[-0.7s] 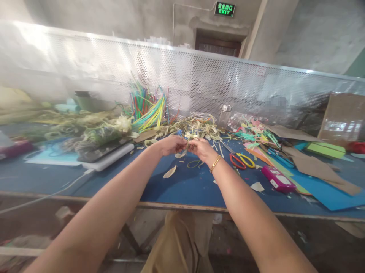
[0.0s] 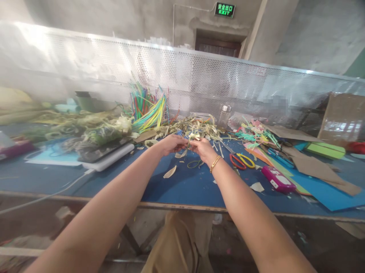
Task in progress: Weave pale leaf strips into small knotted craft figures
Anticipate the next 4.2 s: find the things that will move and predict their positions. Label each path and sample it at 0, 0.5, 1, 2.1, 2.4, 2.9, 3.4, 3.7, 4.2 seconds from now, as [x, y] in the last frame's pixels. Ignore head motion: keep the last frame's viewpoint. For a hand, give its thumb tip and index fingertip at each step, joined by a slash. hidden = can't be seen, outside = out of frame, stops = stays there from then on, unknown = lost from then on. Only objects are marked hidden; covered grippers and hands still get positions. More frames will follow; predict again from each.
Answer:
left hand: [190, 142]/[187, 144] [189, 145]/[186, 146] [190, 142]/[188, 144] [186, 151]/[183, 152] [185, 146]/[184, 148] [191, 143]/[189, 141] [192, 145]/[188, 143] [193, 143]/[190, 147] [192, 143]/[190, 146]
right hand: [188, 142]/[191, 140] [187, 144]/[191, 142] [187, 142]/[192, 141] [189, 139]/[194, 138] [194, 135]/[198, 135] [188, 141]/[192, 137] [190, 137]/[192, 137] stops

